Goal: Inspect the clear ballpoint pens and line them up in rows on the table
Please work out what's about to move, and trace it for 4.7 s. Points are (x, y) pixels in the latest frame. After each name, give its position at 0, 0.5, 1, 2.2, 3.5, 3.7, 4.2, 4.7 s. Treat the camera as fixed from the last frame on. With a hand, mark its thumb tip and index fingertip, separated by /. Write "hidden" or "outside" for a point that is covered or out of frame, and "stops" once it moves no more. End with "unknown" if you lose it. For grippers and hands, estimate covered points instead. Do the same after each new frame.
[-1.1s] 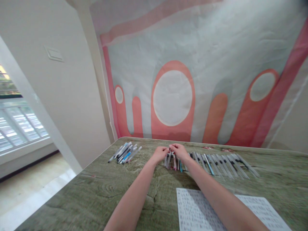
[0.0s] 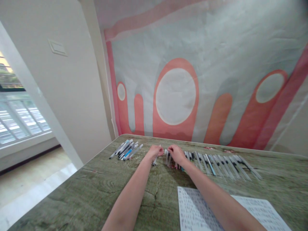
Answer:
clear ballpoint pen: (156, 158) (157, 159) (157, 160) (161, 144) stops
left hand: (161, 146)/(163, 149) (162, 146)/(164, 149) (162, 146)/(164, 149) (158, 135)/(160, 134) (155, 134)/(156, 133) stops
right hand: (169, 150)/(169, 151) (165, 151)/(166, 153) (166, 151)/(166, 154) (166, 153)/(164, 158) (167, 150)/(167, 154) stops

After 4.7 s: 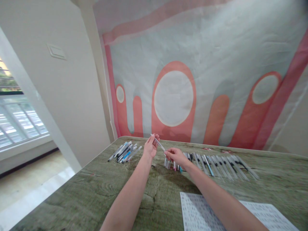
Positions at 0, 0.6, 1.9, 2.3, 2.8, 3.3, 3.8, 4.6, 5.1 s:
clear ballpoint pen: (159, 144) (159, 144) (156, 149) (156, 148) (160, 158) (163, 158) (162, 156) stops
left hand: (154, 136)/(154, 135) (154, 136)/(154, 136) (155, 139)/(156, 140) (155, 139)/(156, 141) (163, 152)/(163, 150) (162, 153)/(163, 149) (161, 152)/(161, 150) (151, 149)/(150, 146) (139, 151)/(141, 151)
right hand: (165, 152)/(165, 155) (165, 152)/(165, 155) (167, 153)/(166, 157) (164, 157)/(165, 157) (170, 153)/(170, 151) (168, 155)/(167, 153) (165, 155)/(163, 154) (193, 147)/(190, 147) (236, 156)/(233, 153)

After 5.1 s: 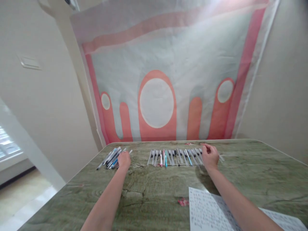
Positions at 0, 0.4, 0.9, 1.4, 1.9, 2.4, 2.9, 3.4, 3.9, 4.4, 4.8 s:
clear ballpoint pen with dark tip: (127, 156) (161, 157) (210, 191) (211, 193) (211, 193) (213, 190) (213, 188) (214, 188) stops
left hand: (129, 155)/(130, 155) (165, 149)/(167, 150) (207, 174)/(212, 177) (208, 175)/(212, 178) (213, 170)/(217, 177) (211, 172)/(214, 171) (211, 172)/(213, 171) (211, 172)/(213, 171) (211, 171)/(214, 171) (214, 173)/(218, 175) (218, 175)/(222, 179)
right hand: (206, 147)/(204, 145) (224, 151)/(223, 149) (238, 159)/(236, 156) (211, 168)/(209, 172) (212, 167)/(214, 175) (220, 161)/(217, 163) (230, 163)/(227, 161) (231, 163)/(227, 161) (230, 165)/(228, 162) (218, 166)/(214, 168) (216, 168)/(215, 172)

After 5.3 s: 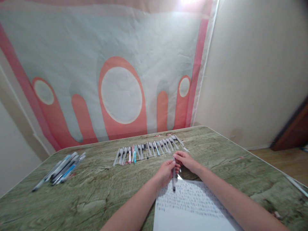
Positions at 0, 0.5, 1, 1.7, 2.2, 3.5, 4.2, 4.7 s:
clear ballpoint pen with dark tip: (174, 175) (174, 175) (174, 176) (173, 174) (173, 173) (164, 156) stops
left hand: (176, 162)/(179, 164) (175, 162)/(178, 162) (175, 162)/(178, 162) (172, 160)/(175, 160) (171, 159)/(174, 158) (166, 156)/(165, 155) stops
right hand: (175, 155)/(176, 159) (188, 149)/(188, 150) (189, 151)/(189, 152) (190, 150)/(191, 153) (190, 149)/(191, 152) (175, 163)/(175, 168) (175, 160)/(174, 166) (175, 161)/(175, 165)

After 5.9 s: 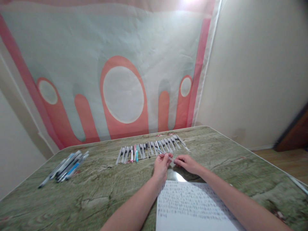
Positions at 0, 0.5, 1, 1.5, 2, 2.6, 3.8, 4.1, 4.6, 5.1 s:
clear ballpoint pen with dark tip: (166, 155) (165, 155) (164, 154) (164, 155) (164, 155) (164, 156) (163, 153) (172, 152) (186, 153) (189, 152)
left hand: (167, 155)/(165, 156) (168, 155)/(165, 156) (168, 155)/(165, 157) (167, 155)/(165, 156) (168, 155)/(165, 157) (167, 155)/(165, 156) (163, 149)/(164, 151) (173, 148)/(173, 152) (190, 157)/(189, 160) (194, 155)/(192, 156)
right hand: (176, 161)/(177, 166) (175, 165)/(177, 165) (175, 163)/(177, 165) (175, 163)/(177, 164) (174, 164)/(177, 165) (175, 165)/(178, 164) (183, 158)/(185, 163) (183, 163)/(185, 167) (191, 148)/(191, 149) (191, 150)/(190, 150)

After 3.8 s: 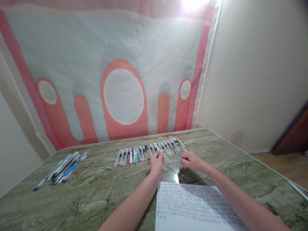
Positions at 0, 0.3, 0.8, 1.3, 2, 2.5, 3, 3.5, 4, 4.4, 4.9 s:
clear ballpoint pen with dark tip: (163, 155) (171, 155) (186, 155) (188, 155) stops
left hand: (162, 152)/(164, 154) (173, 150)/(172, 154) (189, 160)/(188, 162) (193, 158)/(192, 158) (188, 160)/(188, 156) (192, 162)/(190, 157) (198, 170)/(197, 161) (201, 174)/(198, 162) (200, 174)/(198, 166) (199, 175)/(198, 172) (199, 176)/(196, 173)
right hand: (182, 161)/(184, 166) (183, 166)/(185, 170) (190, 151)/(190, 152) (191, 153)/(190, 153) (191, 153)/(190, 154) (191, 153)/(190, 154) (192, 151)/(191, 152) (191, 152)/(190, 152) (191, 153)/(191, 154) (190, 154)/(192, 157) (190, 154)/(191, 157)

